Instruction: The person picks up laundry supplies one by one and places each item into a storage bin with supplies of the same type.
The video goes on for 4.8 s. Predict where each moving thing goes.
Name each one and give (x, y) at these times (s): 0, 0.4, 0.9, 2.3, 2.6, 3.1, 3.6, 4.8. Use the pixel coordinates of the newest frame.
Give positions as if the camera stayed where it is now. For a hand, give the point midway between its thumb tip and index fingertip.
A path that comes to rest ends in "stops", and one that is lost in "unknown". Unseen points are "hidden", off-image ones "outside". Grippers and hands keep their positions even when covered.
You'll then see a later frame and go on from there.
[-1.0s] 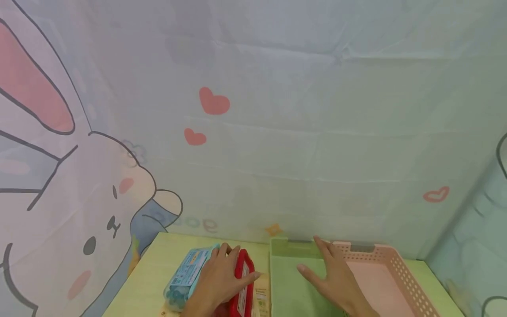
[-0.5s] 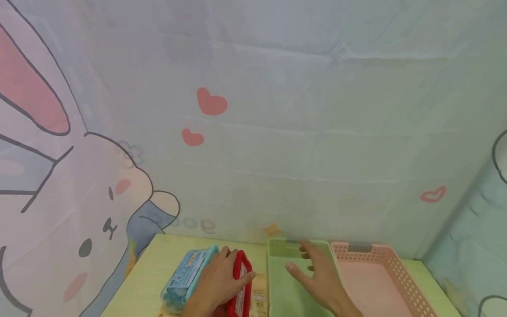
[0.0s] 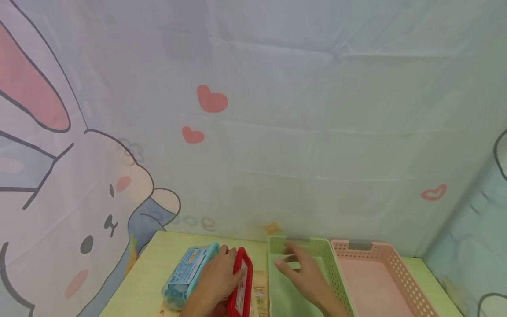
red laundry pod box: (238, 284) (238, 284) (238, 285) (242, 275) (246, 268) (250, 265) (255, 262) (266, 257)
left hand: (241, 254) (241, 255) (241, 260) (239, 248) (241, 242) (243, 241) (244, 238) (253, 232)
right hand: (275, 245) (264, 245) (258, 245) (256, 252) (256, 256) (260, 255) (265, 250) (276, 242)

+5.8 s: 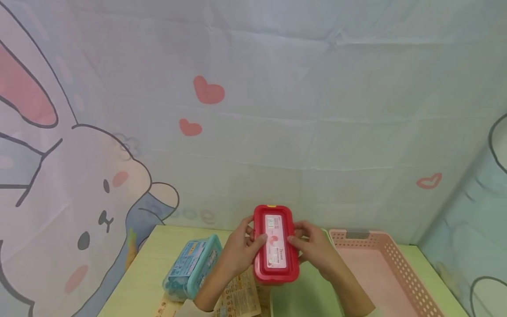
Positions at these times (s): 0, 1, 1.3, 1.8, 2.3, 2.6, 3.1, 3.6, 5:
red laundry pod box: (275, 244) (291, 245) (295, 247) (301, 247) (306, 245) (309, 245) (317, 241) (330, 240) (360, 245)
left hand: (260, 221) (274, 223) (278, 224) (284, 226) (286, 224) (288, 224) (296, 221) (307, 222) (336, 232)
right hand: (284, 227) (299, 226) (302, 227) (307, 226) (311, 225) (313, 225) (321, 221) (332, 221) (361, 225)

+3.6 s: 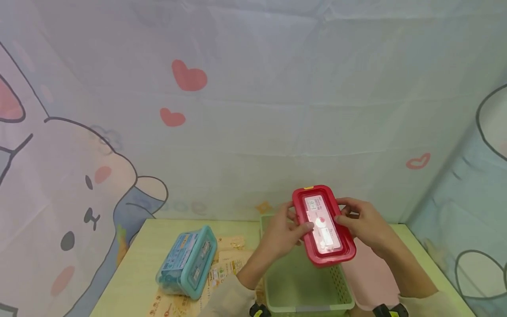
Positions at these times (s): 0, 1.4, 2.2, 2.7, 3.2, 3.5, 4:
red laundry pod box: (323, 226) (353, 230) (365, 239) (367, 247) (363, 254) (361, 256) (364, 260)
left hand: (300, 210) (329, 219) (344, 226) (347, 236) (344, 245) (342, 249) (343, 253)
right hand: (325, 208) (353, 210) (366, 221) (367, 228) (364, 235) (361, 239) (363, 245)

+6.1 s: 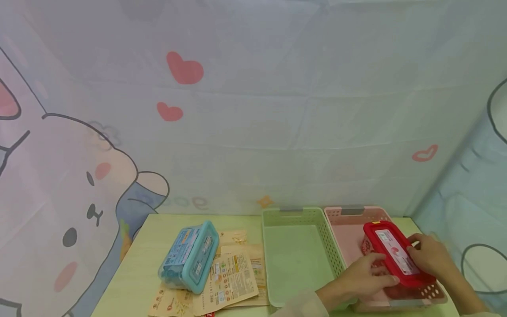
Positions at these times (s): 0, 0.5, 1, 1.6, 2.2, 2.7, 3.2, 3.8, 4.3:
left hand: (381, 262) (384, 264) (380, 260) (363, 246) (319, 230) (285, 232) (255, 225) (231, 221) (221, 220)

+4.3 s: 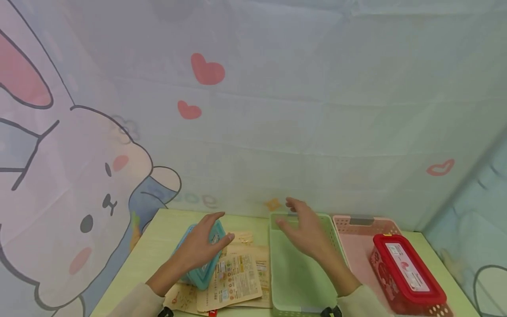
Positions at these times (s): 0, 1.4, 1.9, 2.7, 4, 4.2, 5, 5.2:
light blue laundry pod box: (198, 254) (198, 254) (200, 255) (200, 255) (212, 243) (215, 239) stops
left hand: (230, 219) (222, 223) (212, 224) (213, 231) (210, 223) (210, 221) stops
right hand: (278, 206) (261, 212) (252, 212) (233, 224) (229, 233) (233, 231) stops

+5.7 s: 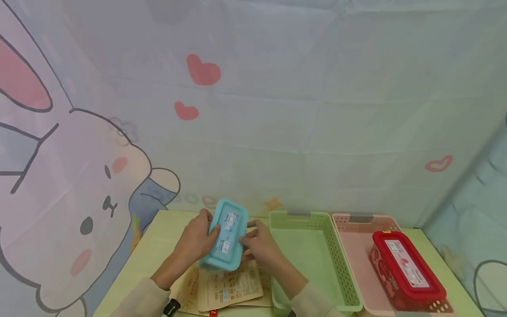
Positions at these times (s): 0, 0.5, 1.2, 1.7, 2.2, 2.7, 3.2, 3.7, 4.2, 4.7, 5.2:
light blue laundry pod box: (224, 236) (228, 233) (234, 231) (237, 228) (240, 227) (243, 226) (247, 225) (253, 223) (257, 223) (265, 222) (271, 221)
left hand: (217, 220) (220, 219) (224, 216) (227, 213) (229, 212) (232, 211) (235, 210) (240, 209) (243, 211) (248, 211) (255, 211)
right hand: (241, 227) (245, 225) (249, 221) (252, 219) (255, 218) (258, 216) (261, 214) (266, 213) (269, 212) (276, 210) (283, 208)

